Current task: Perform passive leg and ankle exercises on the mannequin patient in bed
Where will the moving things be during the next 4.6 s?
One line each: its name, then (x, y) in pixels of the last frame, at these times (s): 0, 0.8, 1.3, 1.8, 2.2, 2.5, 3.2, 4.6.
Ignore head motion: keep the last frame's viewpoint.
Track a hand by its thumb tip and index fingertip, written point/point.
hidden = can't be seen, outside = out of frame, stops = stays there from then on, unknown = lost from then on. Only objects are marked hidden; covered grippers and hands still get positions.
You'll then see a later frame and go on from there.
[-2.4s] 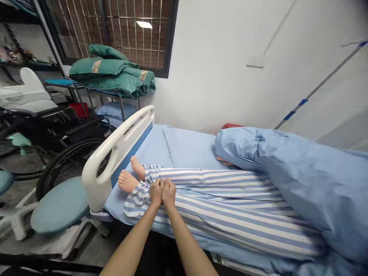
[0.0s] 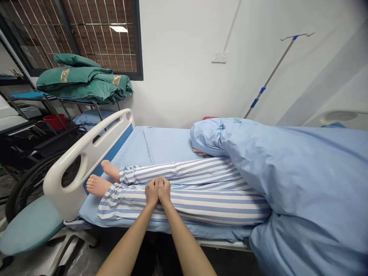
left hand: (157, 178)/(159, 184) (161, 181)/(162, 187) (167, 174)/(170, 183) unknown
right hand: (161, 177)/(158, 184) (167, 178)/(164, 185) (172, 177)/(168, 184) (173, 177)/(171, 185) (177, 179)/(174, 186) (178, 178)/(175, 185) (183, 177)/(179, 184) (190, 180)/(188, 188)

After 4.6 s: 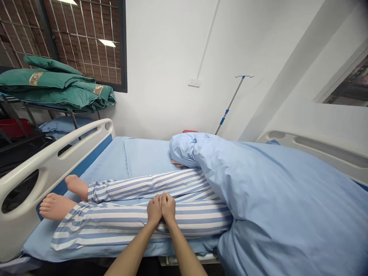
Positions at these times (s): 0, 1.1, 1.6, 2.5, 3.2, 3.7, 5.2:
left hand: (161, 198)/(162, 201) (168, 195)/(171, 202) (170, 200)/(170, 201) (178, 194)/(179, 202) unknown
right hand: (165, 193)/(162, 202) (173, 192)/(172, 201) (172, 196)/(172, 204) (182, 194)/(179, 202) (185, 194)/(182, 201) (194, 192)/(191, 200) (205, 192)/(203, 201)

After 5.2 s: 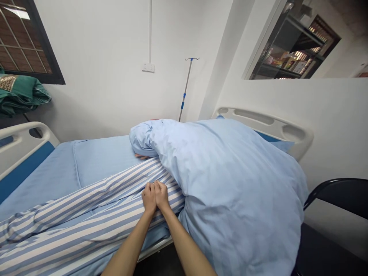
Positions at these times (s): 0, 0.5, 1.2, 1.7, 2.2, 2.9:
right hand: (155, 182)/(155, 191) (160, 182)/(159, 190) (164, 179)/(163, 187) (165, 184)/(164, 190) (161, 188)/(163, 193) (73, 219)/(73, 217)

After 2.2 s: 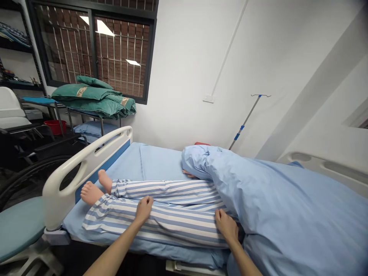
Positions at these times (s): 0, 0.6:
left hand: (152, 199)/(151, 205) (118, 207)/(120, 200)
right hand: (218, 212)/(217, 217) (152, 197)/(151, 196)

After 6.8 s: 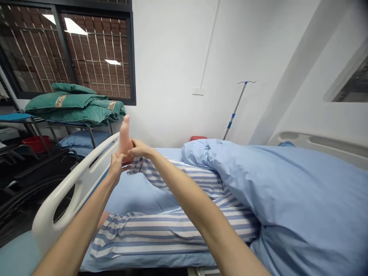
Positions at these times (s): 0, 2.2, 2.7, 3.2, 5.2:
mannequin leg in striped pajamas: (175, 230) (174, 221) (198, 194) (195, 215) (184, 212)
mannequin leg in striped pajamas: (171, 173) (173, 191) stops
right hand: (128, 154)/(126, 147) (99, 225)/(104, 202) (138, 145)/(138, 134) (109, 182)/(118, 161) (105, 187)/(116, 170)

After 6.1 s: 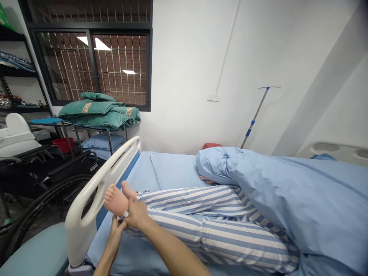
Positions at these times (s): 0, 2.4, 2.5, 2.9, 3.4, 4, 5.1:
mannequin leg in striped pajamas: (193, 231) (191, 241) stops
left hand: (128, 221)/(123, 211) (122, 240)/(120, 236) (117, 241)/(116, 240) (131, 243)/(125, 238) (148, 232)/(147, 225) (146, 217)/(148, 217) (148, 221)/(149, 223)
right hand: (124, 225)/(129, 204) (147, 229)/(149, 214) (164, 228)/(165, 216) (174, 231)/(176, 224) (175, 230)/(176, 225) (174, 230)/(174, 224) (135, 204)/(137, 193)

